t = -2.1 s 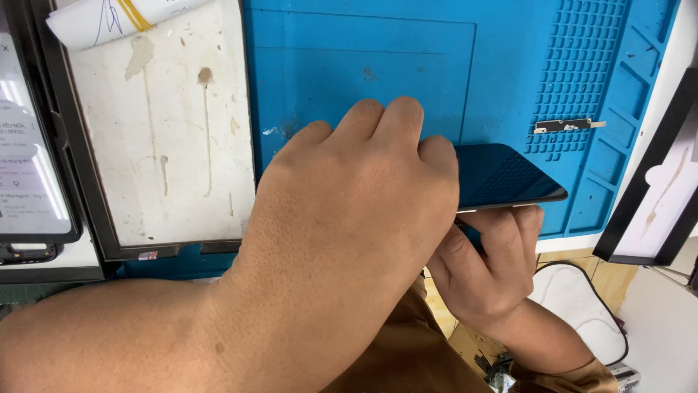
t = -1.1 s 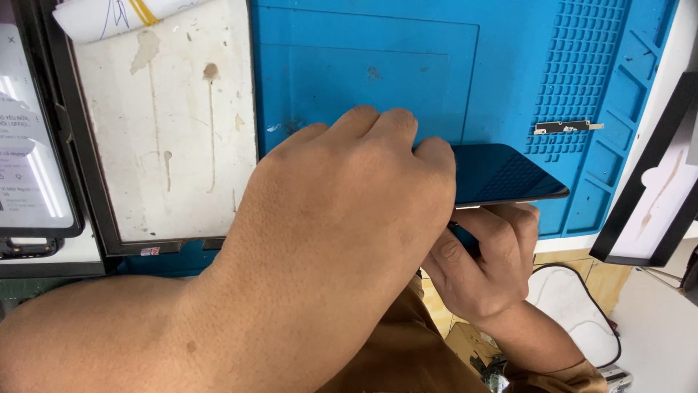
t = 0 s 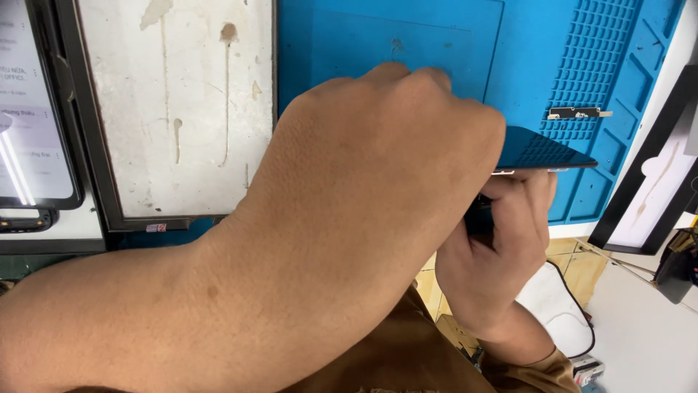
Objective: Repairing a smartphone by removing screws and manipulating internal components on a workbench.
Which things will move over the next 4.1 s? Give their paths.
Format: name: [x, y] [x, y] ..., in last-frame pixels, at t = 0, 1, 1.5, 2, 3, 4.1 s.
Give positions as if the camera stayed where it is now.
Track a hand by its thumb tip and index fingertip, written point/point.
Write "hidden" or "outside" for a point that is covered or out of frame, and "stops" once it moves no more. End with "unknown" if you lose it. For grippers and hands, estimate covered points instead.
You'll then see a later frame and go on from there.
left hand: [401, 166]/[424, 193] [402, 162]/[423, 196] [411, 171]/[425, 197] [405, 150]/[423, 199] [398, 156]/[419, 202] [374, 162]/[407, 197]
right hand: [459, 175]/[466, 201] [447, 222]/[449, 215] [452, 213]/[448, 232] [456, 209]/[452, 206] [474, 193]/[450, 205] [453, 183]/[449, 189]

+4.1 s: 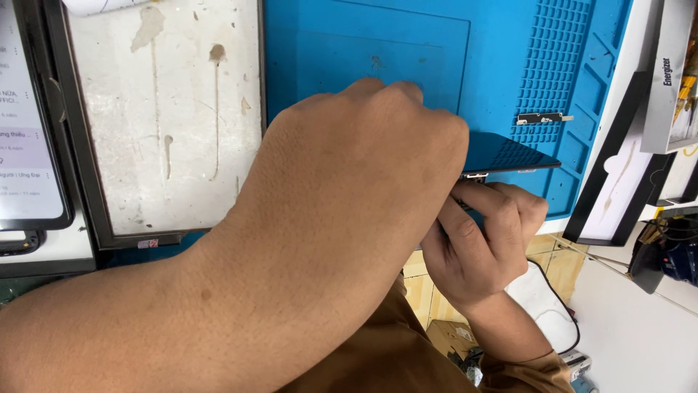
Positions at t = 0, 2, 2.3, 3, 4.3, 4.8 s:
black smartphone display panel: [499, 155] [497, 145] [484, 144] [500, 133] stops
metal tweezers: hidden hidden hidden [532, 243] [545, 246] [548, 247]
left hand: [364, 171]/[397, 202] [456, 176]/[460, 135] [426, 172]/[434, 142] [374, 162]/[402, 178] [369, 170]/[399, 184] [367, 164]/[397, 180]

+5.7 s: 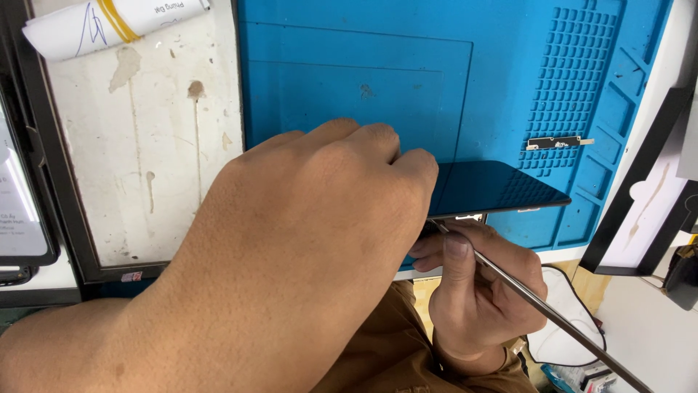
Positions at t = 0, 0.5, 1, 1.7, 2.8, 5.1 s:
left hand: [340, 215]/[376, 230] [339, 215]/[376, 232] [335, 223]/[371, 236] [349, 225]/[375, 239] [468, 216]/[346, 261] [498, 253]/[467, 198]
right hand: [460, 233]/[445, 226] [462, 233]/[457, 225] [458, 233]/[455, 226] [442, 236]/[447, 222] [446, 232]/[449, 228] unknown

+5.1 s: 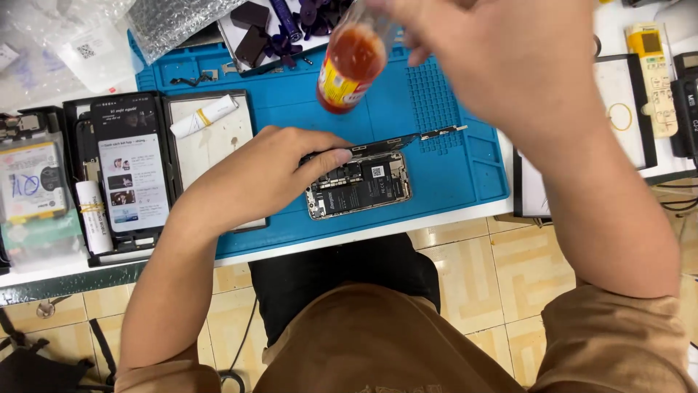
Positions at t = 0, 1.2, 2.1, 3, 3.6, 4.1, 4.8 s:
chili sauce bottle with yellow cap: [353, 60] [350, 86] stops
thin black metal bracket: [442, 132] hidden [441, 129] [432, 251] [394, 242] [342, 177] [331, 182]
left hand: [348, 156]/[355, 155] [343, 144]/[344, 148] [270, 157]/[255, 126] [420, 264]/[417, 248] [353, 271]/[334, 252] [351, 237]/[342, 213] [347, 222]/[338, 195]
right hand: outside/[406, 34] [394, 145]/[397, 140] [463, 131]/[462, 123] [446, 252]/[448, 244] [409, 237]/[405, 234] [366, 169]/[367, 173] [357, 172]/[357, 175]

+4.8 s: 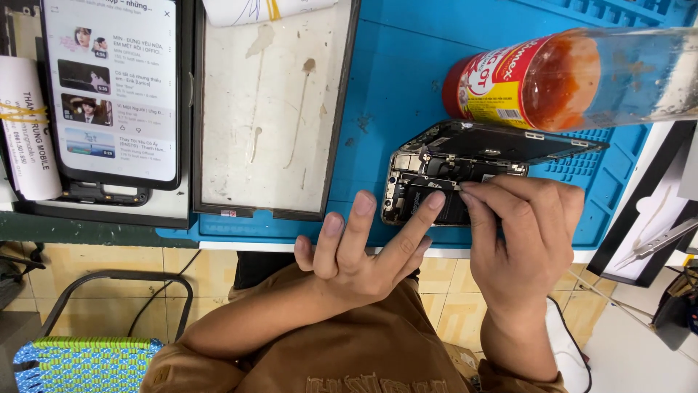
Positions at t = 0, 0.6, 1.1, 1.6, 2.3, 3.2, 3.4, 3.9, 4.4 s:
thin black metal bracket: [430, 183] [455, 182] [451, 200] stops
silver and yellow precision screwdriver: hidden hidden outside outside outside outside outside outside [670, 270]
left hand: [432, 245]/[433, 204] [426, 245]/[426, 197] [398, 324]/[437, 317] [444, 304]/[478, 297] [372, 241]/[375, 226] [461, 312]/[445, 317] [457, 304]/[443, 307] [481, 340]/[459, 344] [496, 316]/[474, 315]
right hand: [470, 181]/[472, 188] [495, 207]/[501, 197] outside outside outside outside outside outside [582, 259]/outside

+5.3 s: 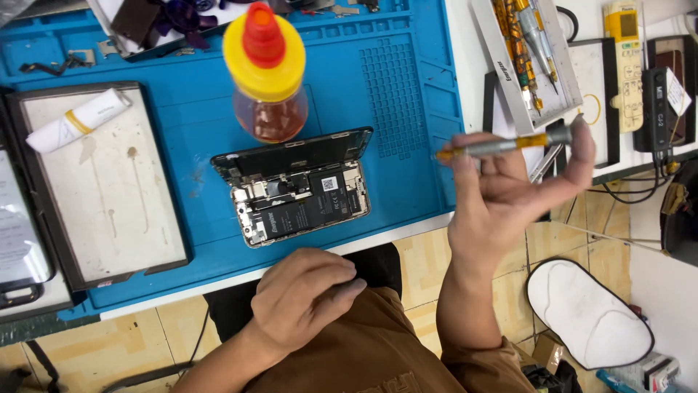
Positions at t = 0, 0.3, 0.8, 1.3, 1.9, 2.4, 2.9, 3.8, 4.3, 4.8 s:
silver and yellow precision screwdriver: [504, 145] [480, 239] [463, 266] [466, 269] [465, 276] [468, 283] [468, 284] [464, 286] [464, 277] [468, 278]
left hand: [362, 281]/[348, 272] [379, 289]/[356, 261] [372, 305]/[350, 287] [366, 304]/[351, 291] [357, 304]/[348, 295] [359, 304]/[350, 292] [363, 302]/[353, 293] stops
right hand: [459, 151]/[573, 134] [448, 240]/[564, 207] [418, 263]/[550, 247] [414, 263]/[554, 248] [412, 266]/[542, 254] [421, 276]/[541, 270] [423, 275]/[535, 272] [421, 280]/[507, 277] [419, 277]/[525, 273] [421, 274]/[536, 272]

